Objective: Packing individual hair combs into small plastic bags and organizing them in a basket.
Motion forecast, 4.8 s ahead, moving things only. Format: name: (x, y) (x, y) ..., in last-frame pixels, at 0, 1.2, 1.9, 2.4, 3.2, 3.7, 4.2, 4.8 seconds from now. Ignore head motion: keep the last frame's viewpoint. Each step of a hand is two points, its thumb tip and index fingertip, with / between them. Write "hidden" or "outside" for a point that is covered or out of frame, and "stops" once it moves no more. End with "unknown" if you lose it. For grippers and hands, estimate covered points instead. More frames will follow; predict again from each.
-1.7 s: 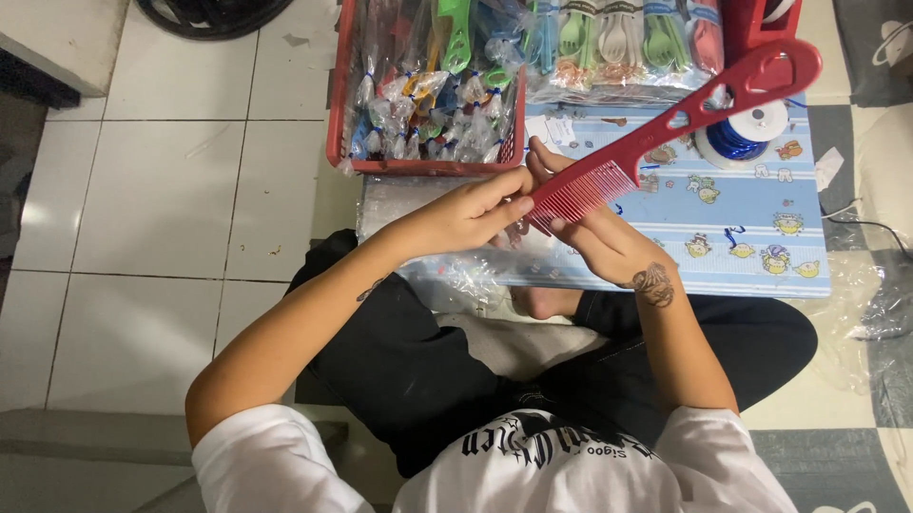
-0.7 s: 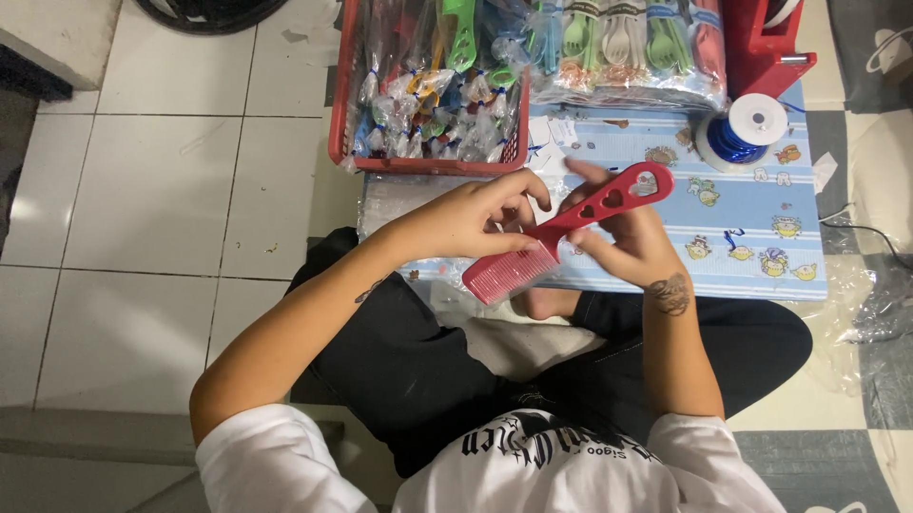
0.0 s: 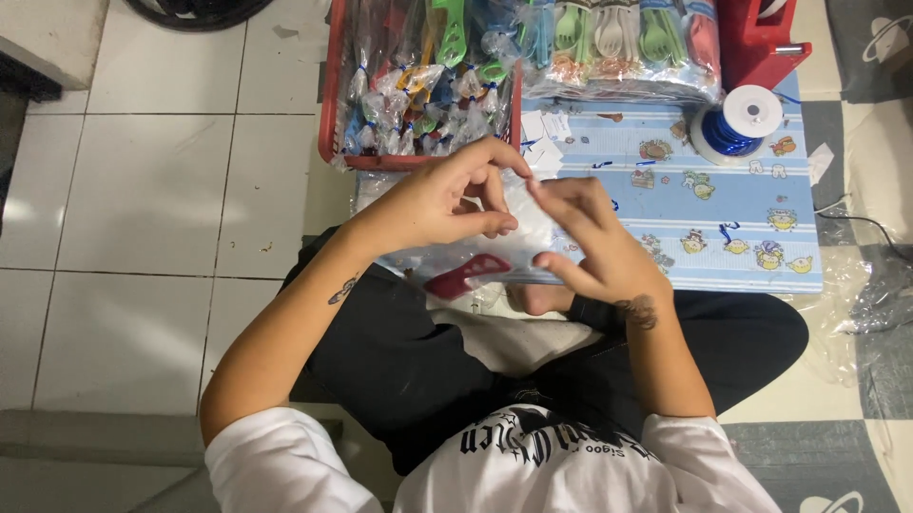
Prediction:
red hair comb: (468, 275) (473, 272) (498, 270) (486, 248) (482, 248) (489, 253) (538, 243) (585, 304)
small clear plastic bag: (496, 242) (486, 247) (509, 253) (500, 228) (501, 238) (504, 243) (529, 229) (582, 301)
small white paper label: hidden (553, 160) (527, 254) (585, 247) (563, 196) (519, 227) (526, 224) hidden
left hand: (510, 221)/(522, 168) (501, 216)/(514, 170) (495, 286)/(511, 198) (499, 253)/(485, 250) (503, 255)/(482, 245) (504, 254)/(497, 246) (499, 230)/(497, 190) (569, 277)/(572, 267)
right hand: (536, 259)/(531, 190) (564, 162)/(564, 151) (531, 258)/(533, 250) (600, 265)/(595, 265) (592, 191)/(627, 164) (560, 213)/(551, 203) (563, 226)/(571, 212) (606, 278)/(614, 263)

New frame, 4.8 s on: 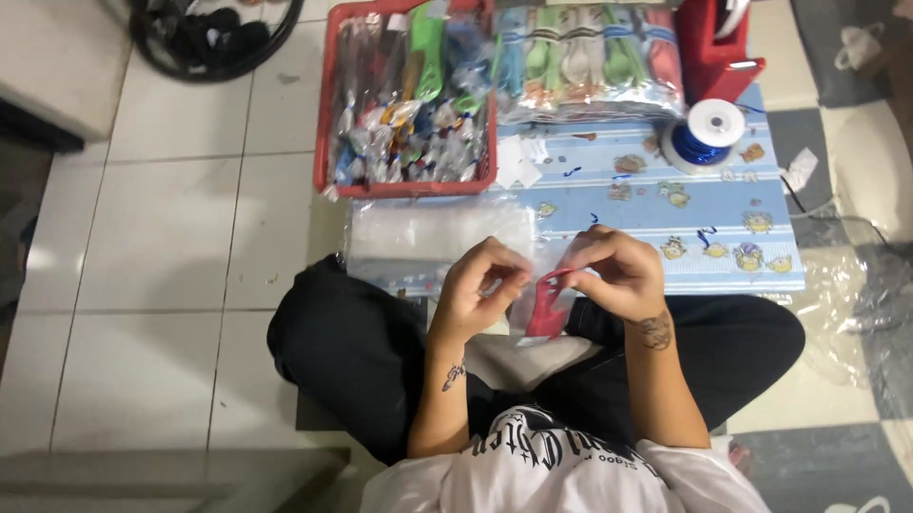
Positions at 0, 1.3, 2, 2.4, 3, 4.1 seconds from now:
red hair comb: (546, 302) (506, 297) (509, 300) (523, 314) (519, 307) (516, 297)
small clear plastic bag: (544, 299) (510, 287) (513, 291) (522, 308) (518, 300) (516, 283)
left hand: (529, 277)/(531, 268) (509, 270)/(506, 272) (510, 279)/(510, 279) (515, 313)/(515, 311) (518, 297)/(515, 300) (516, 280)/(507, 277)
right hand: (566, 278)/(573, 265) (528, 267)/(530, 266) (527, 276)/(526, 272) (532, 303)/(536, 307) (531, 293)/(532, 288) (531, 287)/(549, 279)

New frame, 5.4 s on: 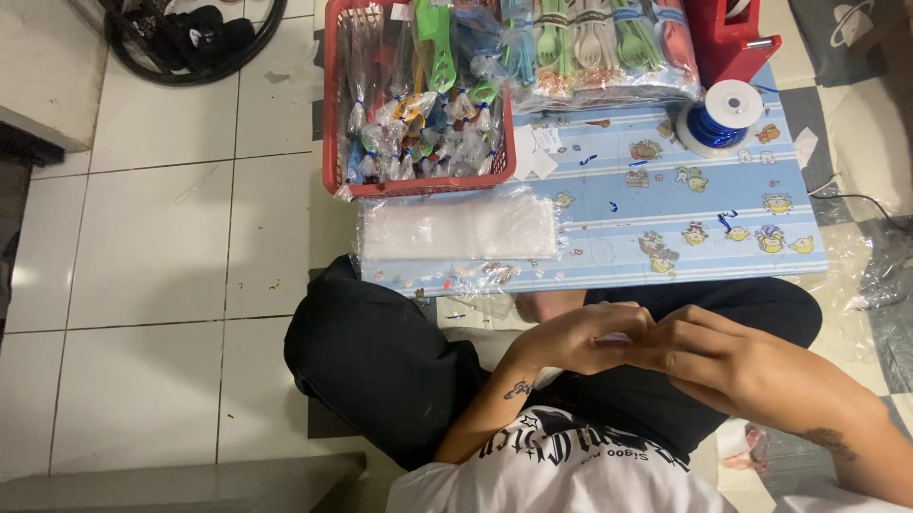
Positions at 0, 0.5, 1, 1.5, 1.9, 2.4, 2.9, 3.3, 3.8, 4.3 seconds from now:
red hair comb: hidden (574, 363) (578, 362) (570, 366) (560, 370) (565, 357) (570, 344) (574, 334) (561, 325) (557, 317)
small clear plastic bag: (616, 342) (628, 349) (591, 360) (574, 364) (563, 370) (651, 318) (643, 309) (574, 335) (563, 320) (559, 312)
blue twist tie: (588, 160) (588, 160) (588, 160) (588, 160) (588, 160) (588, 160) (588, 160) (580, 156) (598, 261) (593, 227)
left hand: (633, 356)/(645, 349) (627, 353)/(632, 335) (635, 342)/(634, 334) (632, 327)/(633, 314) (634, 341)/(624, 334) (638, 333)/(646, 331) (624, 307)/(638, 324) (587, 277)/(611, 292) (569, 262)/(587, 278) (551, 252)/(574, 259)
right hand: (677, 389)/(666, 374) (729, 383)/(632, 355) (682, 357)/(649, 323) (679, 336)/(648, 311) (649, 344)/(645, 316) (686, 331)/(678, 313) (622, 170)/(619, 149) (588, 163)/(595, 153) (609, 270)/(606, 264) (608, 233)/(606, 228)

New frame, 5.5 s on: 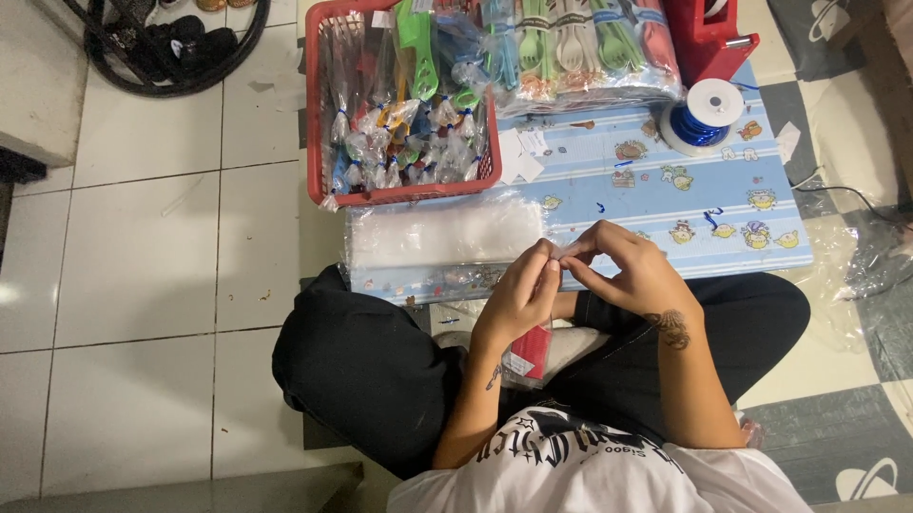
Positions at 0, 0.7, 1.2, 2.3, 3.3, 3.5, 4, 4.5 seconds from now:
red hair comb: (532, 336) hidden hidden hidden (608, 331) (606, 326) (595, 329) (592, 393)
small clear plastic bag: (532, 333) (582, 263) (579, 259) (565, 275) (605, 327) (602, 321) (590, 323) (590, 393)
small white paper label: (518, 365) hidden hidden hidden (618, 359) hidden hidden hidden
left hand: (551, 267)/(561, 269) (568, 272)/(571, 278) (557, 267)/(566, 270) (565, 282)/(578, 270) (561, 289)/(572, 288) (561, 294)/(566, 302) (572, 307)/(571, 302) (603, 368)/(608, 348)
right hand: (570, 263)/(577, 255) (589, 257)/(588, 254) (583, 265)/(580, 261) (581, 271)/(579, 265) (581, 291)/(578, 281) (580, 294)/(577, 286) (584, 305)/(579, 302) (644, 368)/(579, 359)

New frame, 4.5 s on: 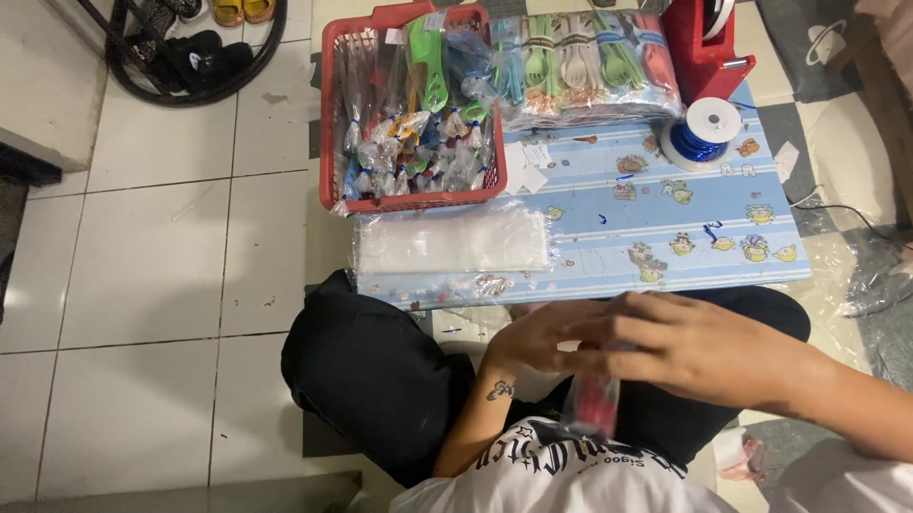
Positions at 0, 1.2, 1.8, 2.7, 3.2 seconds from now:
red hair comb: (592, 390) (566, 358) (576, 357) (558, 357) (549, 339)
small clear plastic bag: (591, 390) (563, 360) (576, 357) (556, 354) (549, 337)
small white paper label: hidden (537, 391) (565, 376) (542, 384) (531, 364)
left hand: (603, 366)/(608, 347) (582, 326)/(577, 319) (585, 327)/(582, 318) (580, 297)/(597, 290) (569, 291)/(579, 273)
right hand: (643, 366)/(580, 355) (639, 334)/(614, 313) (635, 334)/(612, 310) (589, 280)/(595, 274) (585, 271)/(591, 269)

